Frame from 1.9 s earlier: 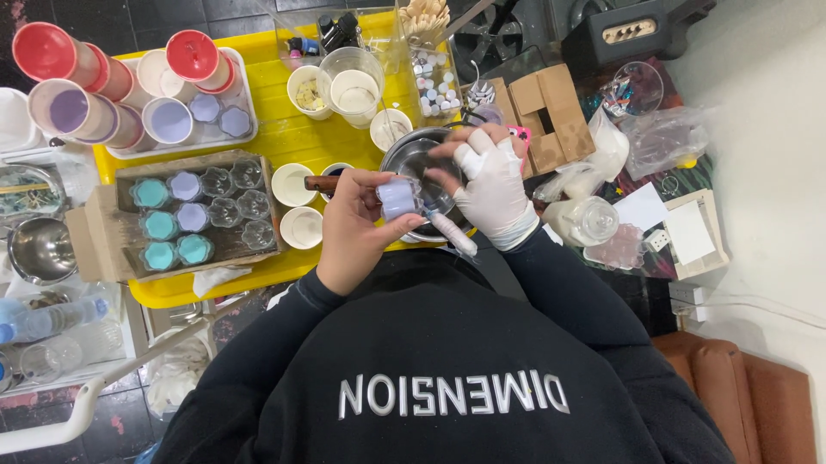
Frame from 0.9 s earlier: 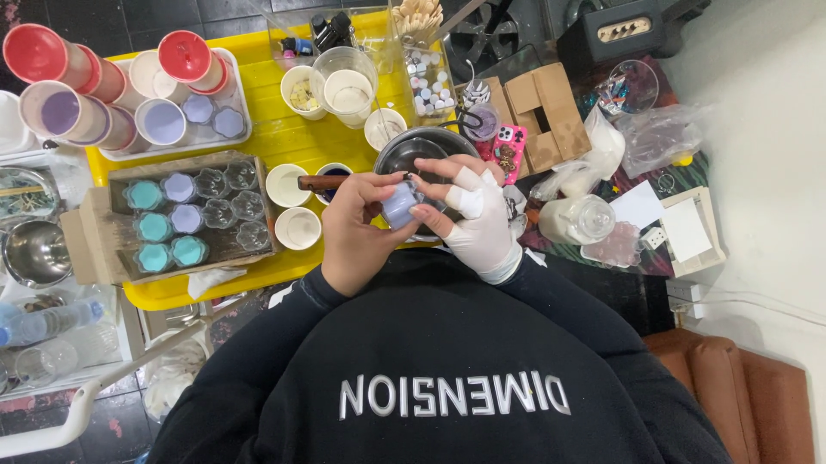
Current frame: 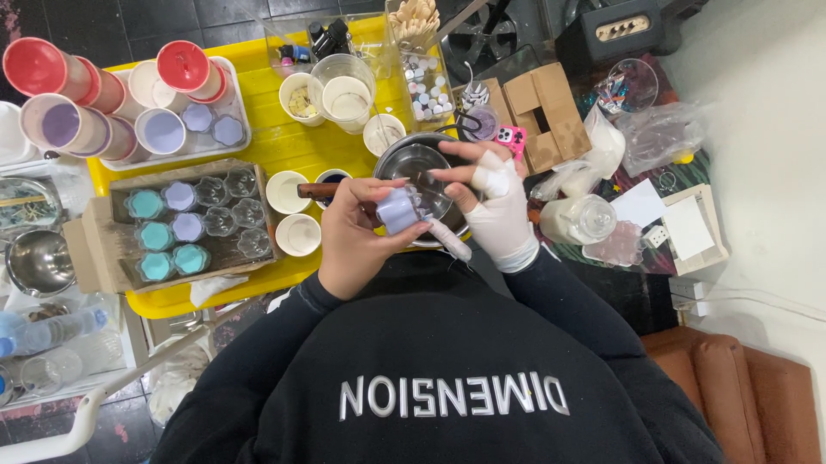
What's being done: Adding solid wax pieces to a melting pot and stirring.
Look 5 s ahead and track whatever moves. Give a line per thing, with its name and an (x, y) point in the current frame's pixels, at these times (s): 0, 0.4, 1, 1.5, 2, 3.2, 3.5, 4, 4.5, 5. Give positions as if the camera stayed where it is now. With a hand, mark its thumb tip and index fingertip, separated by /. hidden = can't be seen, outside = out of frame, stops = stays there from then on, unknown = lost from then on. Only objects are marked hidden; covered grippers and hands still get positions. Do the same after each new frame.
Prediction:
small fluted glass with lavender wax: (400, 210) (382, 207) (386, 210) (384, 213) (379, 213) (349, 184) (341, 179) (339, 182) (340, 183) (344, 189)
left hand: (420, 229)/(387, 193) (404, 226)/(369, 188) (406, 228)/(374, 192) (404, 228)/(369, 198) (399, 229)/(364, 200) (373, 196)/(333, 165) (363, 189)/(325, 167) (364, 192)/(325, 169) (364, 194)/(325, 171) (368, 198)/(327, 174)
right hand: (443, 190)/(436, 175) (440, 179)/(438, 177) (427, 180)/(435, 171) (432, 175)/(426, 161) (447, 152)/(432, 155) (451, 224)/(445, 149) (455, 224)/(444, 158) (453, 221)/(451, 150) (468, 214)/(465, 157) (438, 186)/(453, 184)

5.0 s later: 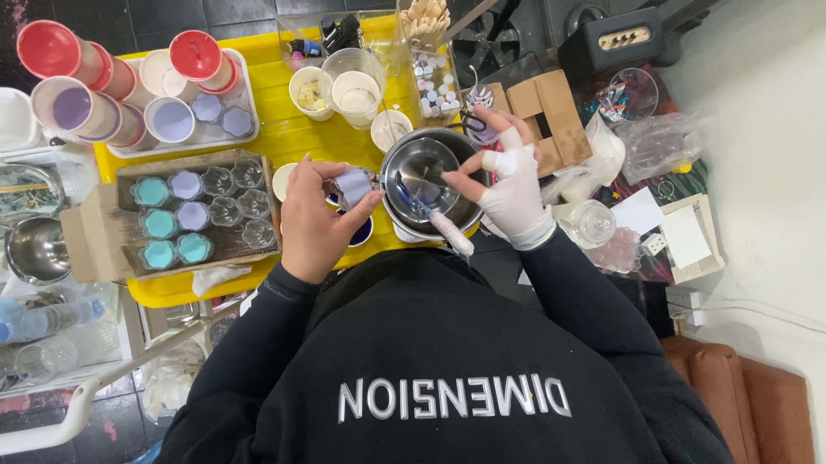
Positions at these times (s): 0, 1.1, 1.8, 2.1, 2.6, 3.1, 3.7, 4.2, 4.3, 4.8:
small fluted glass with lavender wax: (355, 186) (361, 183) (377, 208) (380, 225) (382, 241) (378, 228) (381, 215) (401, 195) (408, 194) (414, 212)
palette knife with white wrapped handle: (441, 224) (441, 224) (441, 224) (446, 221) (462, 187) (474, 203) (502, 188) (533, 181) (541, 183) (497, 230)
left hand: (378, 195)/(339, 170) (383, 194)/(345, 171) (397, 232)/(376, 182) (343, 216)/(404, 199) (352, 233)/(410, 200) (380, 226)/(397, 175) (398, 224)/(386, 168) (411, 206)/(396, 146) (427, 200)/(401, 140) (441, 221)/(425, 199)
right hand: (447, 186)/(463, 184) (464, 168)/(499, 117) (464, 283)/(456, 226) (469, 251)/(448, 237) (461, 210)/(473, 188) (458, 211)/(474, 196) (518, 184)/(525, 180) (570, 177)/(570, 178) (582, 178)/(581, 178) (505, 240)/(523, 234)

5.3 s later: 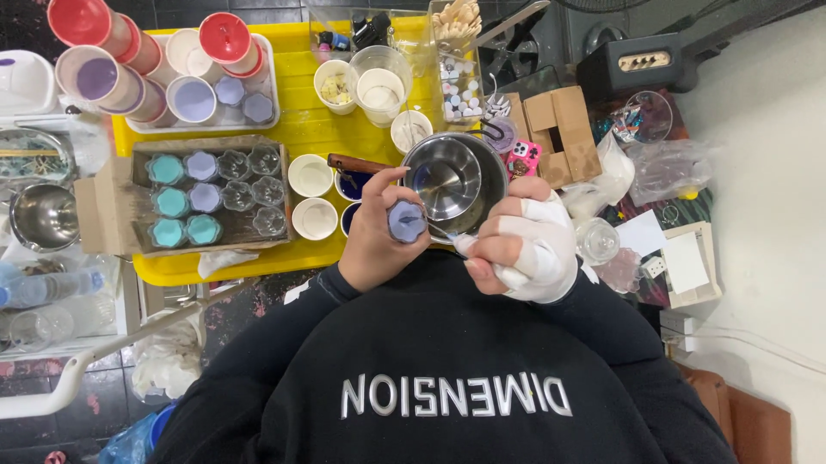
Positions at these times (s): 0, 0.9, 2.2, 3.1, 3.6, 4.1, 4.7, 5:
small fluted glass with lavender wax: (405, 222) (402, 239) (430, 171) (420, 172) (418, 183) (430, 196) (435, 219) (437, 222)
palette knife with white wrapped handle: (463, 244) (420, 239) (491, 140) (480, 195) (539, 176) (494, 234) (477, 246) (470, 240)
left hand: (428, 229)/(399, 167) (435, 256)/(393, 186) (434, 191)/(441, 109) (427, 191)/(413, 126) (430, 201)/(422, 133) (442, 206)/(440, 139) (446, 230)/(455, 175) (450, 233)/(457, 178)
right hand: (465, 252)/(479, 251) (409, 264)/(423, 263) (518, 104)/(510, 113) (469, 209)/(474, 196) (581, 170)/(570, 175) (490, 259)/(504, 247) (474, 265)/(491, 263) (467, 256)/(484, 257)

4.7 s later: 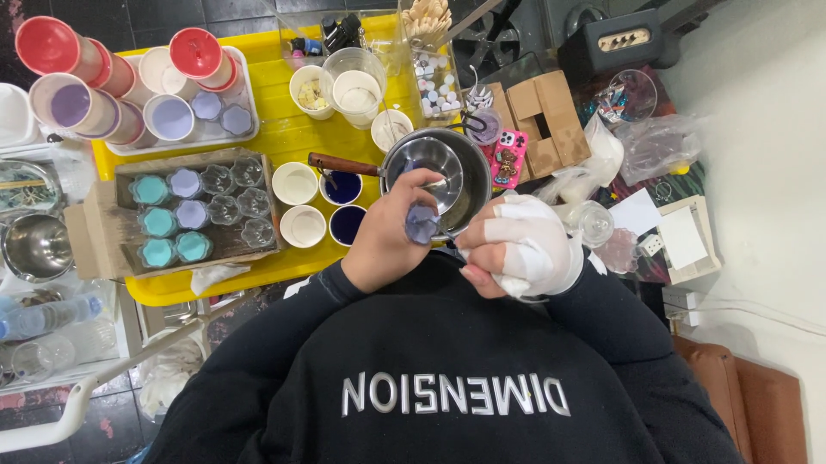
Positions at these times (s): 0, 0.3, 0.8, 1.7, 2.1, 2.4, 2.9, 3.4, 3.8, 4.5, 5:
small fluted glass with lavender wax: (421, 223) (423, 226) (425, 223) (422, 185) (407, 175) (406, 175) (414, 193) (424, 208) (420, 207) (425, 219) (423, 213)
palette knife with white wrapped handle: (461, 249) (453, 243) (463, 217) (492, 171) (512, 177) (489, 195) (470, 219) (466, 225) (467, 226) (454, 234) (452, 220)
left hand: (434, 232)/(436, 178) (438, 235)/(439, 181) (439, 233)/(441, 176) (409, 176)/(432, 128) (391, 171)/(403, 139) (413, 197)/(410, 150) (432, 213)/(427, 177) (434, 218)/(439, 195) (423, 220)/(434, 196) (427, 229)/(439, 209) (418, 216)/(432, 194)
right hand: (461, 266)/(477, 264) (454, 259)/(470, 258) (456, 209)/(471, 215) (520, 147)/(513, 156) (556, 168)/(546, 170) (511, 212)/(512, 202) (469, 251)/(484, 228) (464, 249)/(473, 231) (468, 260)/(480, 234) (452, 269)/(467, 251) (452, 246)/(469, 231)

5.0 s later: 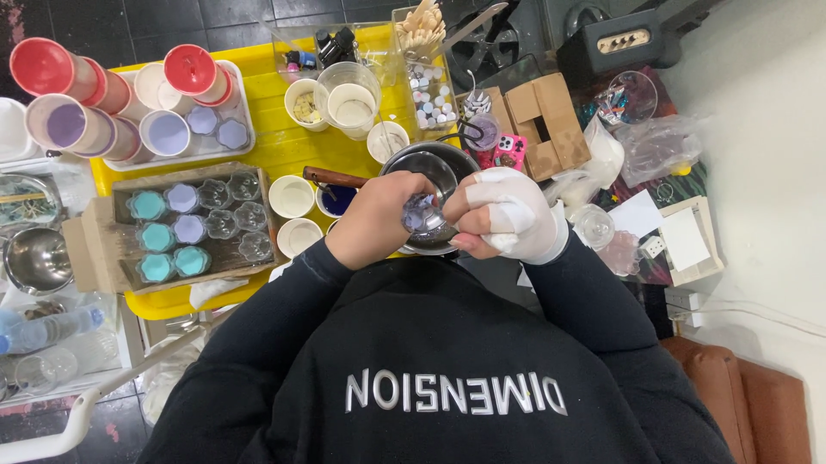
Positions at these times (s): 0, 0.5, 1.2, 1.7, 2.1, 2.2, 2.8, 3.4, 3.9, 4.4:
small fluted glass with lavender wax: (421, 214) (420, 208) (413, 189) (412, 188) (410, 189) (410, 192) (411, 195) (416, 201) (420, 207) (413, 183)
palette knife with white wrapped handle: (449, 220) (456, 213) (489, 206) (466, 233) (462, 232) (463, 233) (460, 241) (450, 233) (462, 200) (478, 221)
left hand: (416, 218)/(430, 195) (423, 215)/(433, 194) (402, 173)/(416, 156) (435, 208)/(424, 173) (426, 199)/(417, 174) (426, 201)/(417, 177) (432, 201)/(420, 176) (435, 210)/(425, 186) (424, 206)/(424, 186) (414, 175)/(424, 162)
right hand: (449, 247)/(466, 231) (448, 221)/(465, 216) (503, 212)/(504, 205) (463, 285)/(480, 250) (459, 261)/(476, 248) (463, 257)/(478, 247) (461, 255)/(469, 249) (444, 248)/(463, 241) (470, 189)/(478, 195) (473, 233)/(484, 225)

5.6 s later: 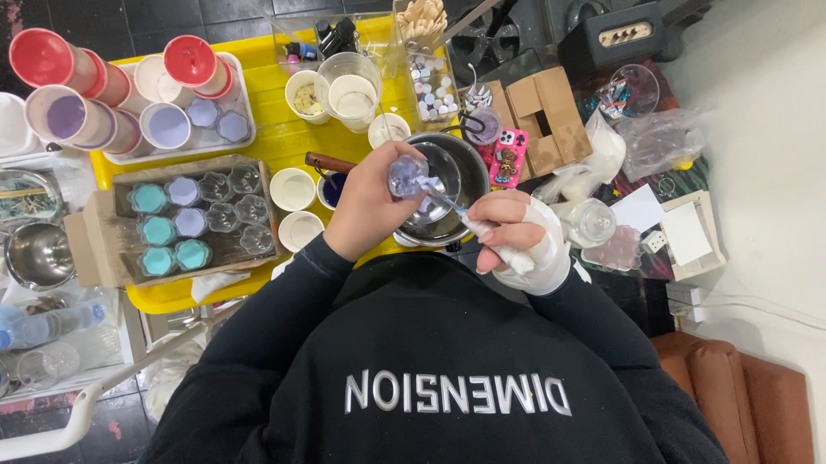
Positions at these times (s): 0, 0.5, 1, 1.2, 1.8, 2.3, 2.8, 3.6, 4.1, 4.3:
small fluted glass with lavender wax: (408, 177) (422, 184) (424, 182) (424, 187) (426, 182) (417, 175) stops
palette knife with white wrapped handle: (475, 224) (454, 233) (459, 229) (460, 229) (471, 197) (495, 217) (490, 228) (452, 224) (454, 227) (461, 219)
left hand: (423, 196)/(418, 161) (424, 192)/(427, 164) (427, 189)/(429, 163) (423, 191)/(428, 165) (417, 178)/(429, 158) (414, 165)/(430, 140) (417, 185)/(410, 154) (412, 191)/(413, 159) (407, 189)/(410, 158) (407, 185)/(411, 157)
right hand: (472, 268)/(492, 234) (444, 280)/(464, 246) (446, 274)/(470, 245) (446, 273)/(469, 243) (465, 216)/(486, 201) (495, 245)/(508, 221) (488, 271)/(508, 238) (442, 239)/(461, 231) (445, 238)/(464, 232) (451, 232)/(472, 223)

